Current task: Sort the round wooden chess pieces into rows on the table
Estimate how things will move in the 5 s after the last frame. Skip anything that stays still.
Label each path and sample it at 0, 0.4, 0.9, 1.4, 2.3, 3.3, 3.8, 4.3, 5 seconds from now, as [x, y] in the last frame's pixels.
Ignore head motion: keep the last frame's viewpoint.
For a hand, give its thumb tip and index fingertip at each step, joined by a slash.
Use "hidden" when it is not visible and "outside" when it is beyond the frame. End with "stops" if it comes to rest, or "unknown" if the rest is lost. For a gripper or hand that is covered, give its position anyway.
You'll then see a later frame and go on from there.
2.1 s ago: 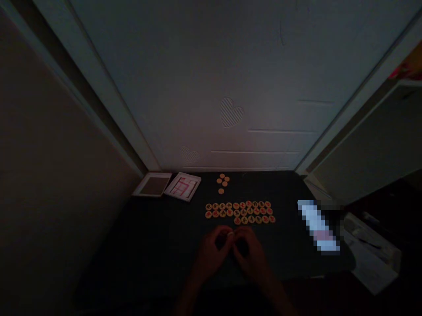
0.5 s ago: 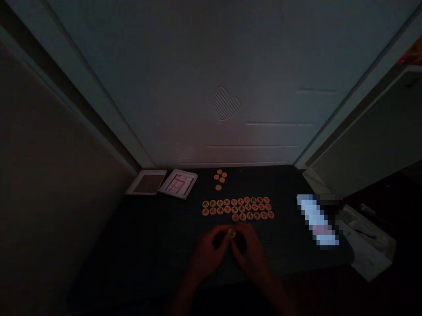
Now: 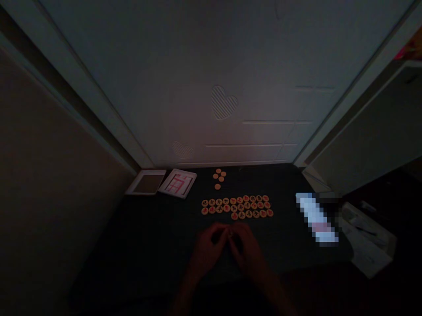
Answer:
round wooden chess piece: [229, 233] [227, 230] [226, 227] [227, 220] stops
round wooden chess piece: [218, 186] [218, 186] [218, 186] [218, 186] [218, 186] [217, 185] [224, 231] [230, 233] [228, 233]
left hand: [228, 232]/[232, 230] [226, 235]/[232, 228] [223, 235]/[229, 228] [223, 228]/[228, 223] [206, 214]/[208, 210] [221, 187]/[220, 180] [226, 234]/[230, 229] [229, 235]/[232, 232] [228, 234]/[228, 230]

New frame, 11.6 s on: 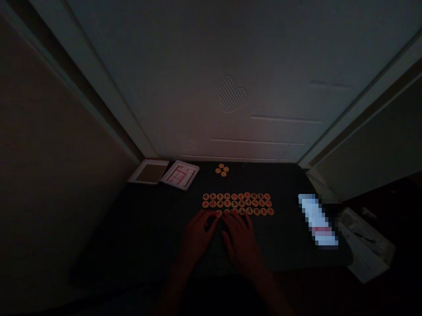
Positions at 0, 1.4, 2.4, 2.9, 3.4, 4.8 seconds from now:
round wooden chess piece: [226, 169] hidden [223, 230] stops
left hand: [217, 219]/[219, 215] [211, 219]/[214, 218] [223, 231]/[223, 228] stops

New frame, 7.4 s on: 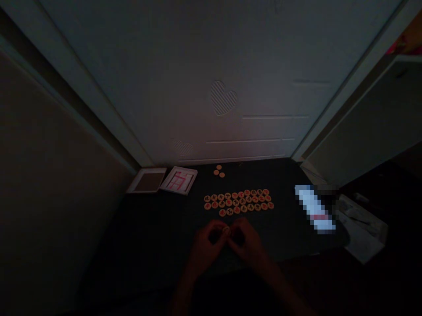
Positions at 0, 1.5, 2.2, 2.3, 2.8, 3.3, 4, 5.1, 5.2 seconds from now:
round wooden chess piece: [227, 230] [227, 232] [227, 231] [227, 229] [226, 229] [227, 228] [226, 227] [215, 217] [214, 216]
left hand: [228, 231]/[228, 230] [226, 231]/[228, 228] [227, 228]/[228, 227] [226, 228]/[228, 226] [227, 230]/[227, 227] [226, 228]/[229, 226] [227, 228]/[225, 226] [216, 219]/[214, 216] [214, 218]/[213, 216]
right hand: [230, 236]/[230, 234] [227, 238]/[226, 230] [227, 237]/[225, 230] [227, 237]/[225, 229] [228, 238]/[225, 228] [228, 236]/[225, 227] [228, 235]/[223, 220] [228, 235]/[224, 223] [229, 235]/[223, 224]

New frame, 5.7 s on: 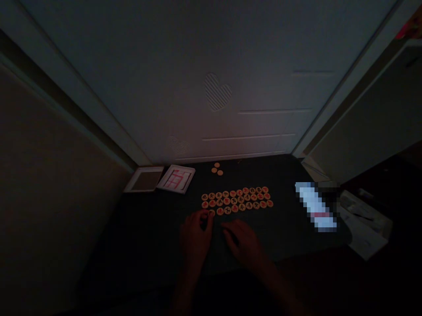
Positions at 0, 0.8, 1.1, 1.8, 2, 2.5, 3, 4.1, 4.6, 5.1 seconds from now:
round wooden chess piece: [220, 172] [220, 172] [218, 173] [217, 193] [219, 219] [216, 224] [220, 226] stops
left hand: [212, 215]/[210, 215] [209, 220]/[208, 216] [206, 219]/[205, 215] [203, 218]/[205, 215] [210, 222]/[211, 219] [216, 227]/[217, 223] [218, 227]/[219, 227] [217, 226]/[220, 227] [216, 225]/[219, 228] [216, 226]/[220, 222]
right hand: [227, 234]/[220, 226] [230, 190]/[226, 185] [218, 178]/[217, 171] [219, 198]/[215, 192] [223, 226]/[218, 217] [220, 234]/[214, 226] [221, 230]/[217, 226] [224, 231]/[219, 222] [223, 232]/[218, 224] [221, 236]/[215, 225]

